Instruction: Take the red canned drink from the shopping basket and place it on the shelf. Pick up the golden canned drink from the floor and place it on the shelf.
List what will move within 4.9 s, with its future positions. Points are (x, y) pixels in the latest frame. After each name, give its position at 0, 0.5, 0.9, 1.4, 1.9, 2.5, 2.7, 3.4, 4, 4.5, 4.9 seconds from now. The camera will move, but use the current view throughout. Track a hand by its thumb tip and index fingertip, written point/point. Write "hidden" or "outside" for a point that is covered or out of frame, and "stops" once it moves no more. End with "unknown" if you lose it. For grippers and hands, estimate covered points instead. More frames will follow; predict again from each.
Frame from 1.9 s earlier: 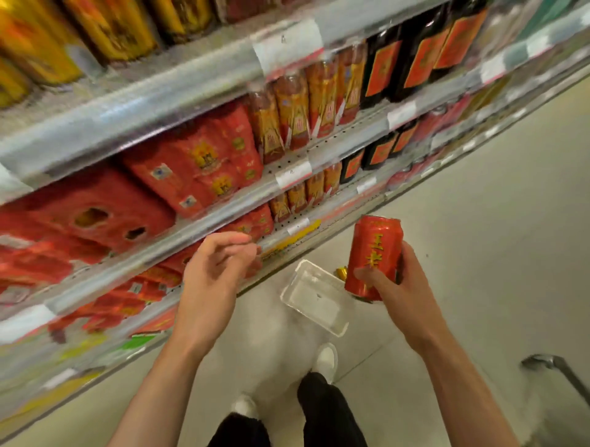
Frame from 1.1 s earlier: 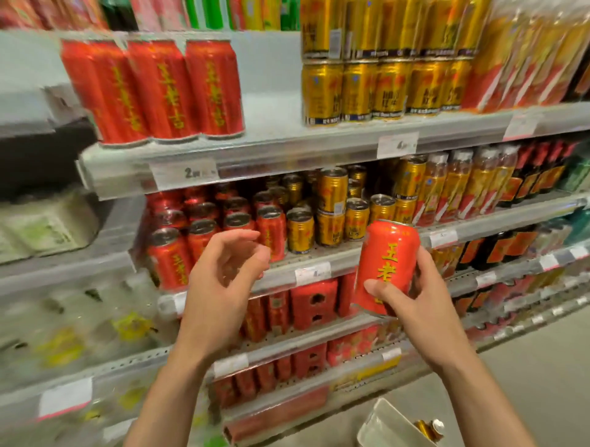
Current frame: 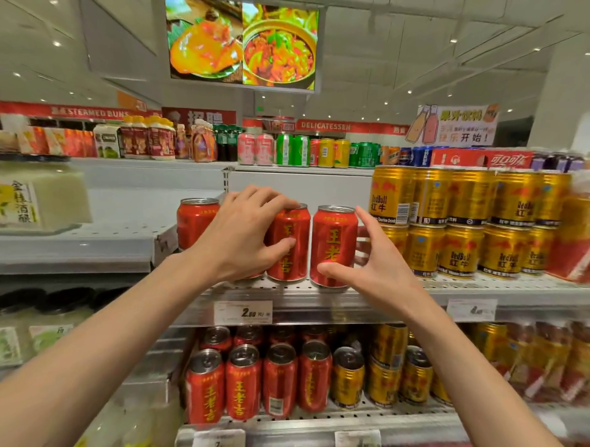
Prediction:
left hand: (296, 241)/(296, 206) (303, 241)/(300, 205) (300, 238)/(297, 203) (303, 349)/(301, 332) outside outside outside outside outside outside outside
right hand: (318, 268)/(352, 205) (318, 254)/(346, 195) (324, 258)/(352, 208) (473, 433)/(470, 412) outside unknown

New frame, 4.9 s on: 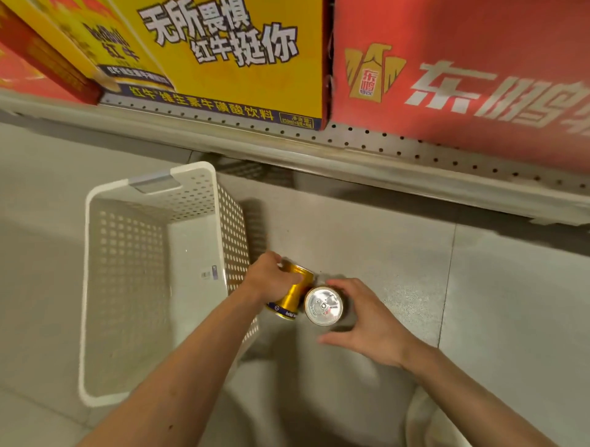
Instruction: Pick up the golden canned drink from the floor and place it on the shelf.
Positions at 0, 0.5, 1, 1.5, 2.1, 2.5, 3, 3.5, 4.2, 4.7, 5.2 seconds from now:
golden Red Bull can: (291, 290) (303, 287) (300, 285) (312, 231) hidden hidden hidden hidden hidden hidden hidden
golden Red Bull can: (324, 305) (366, 280) (368, 283) (472, 229) hidden hidden hidden hidden hidden hidden hidden
left hand: (302, 277)/(281, 259) (326, 299)/(295, 268) (327, 297)/(293, 268) (360, 253)/(298, 190) unknown
right hand: (318, 343)/(324, 284) (358, 307)/(368, 267) (351, 306)/(369, 266) (448, 270)/(475, 193) unknown

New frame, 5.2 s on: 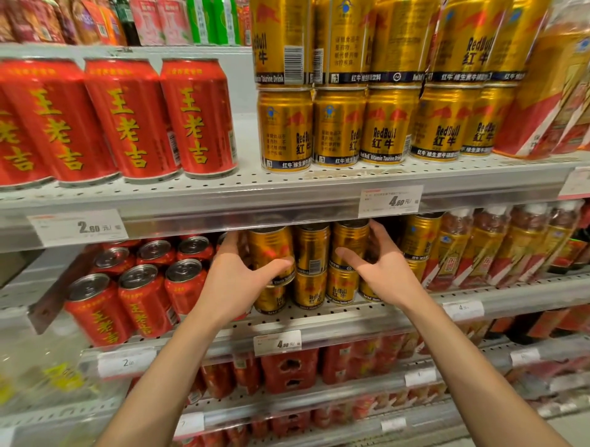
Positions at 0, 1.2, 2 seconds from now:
left hand: (291, 262)/(264, 234) (287, 262)/(257, 226) (257, 251)/(238, 237)
right hand: (338, 248)/(364, 216) (336, 260)/(366, 217) (355, 256)/(376, 234)

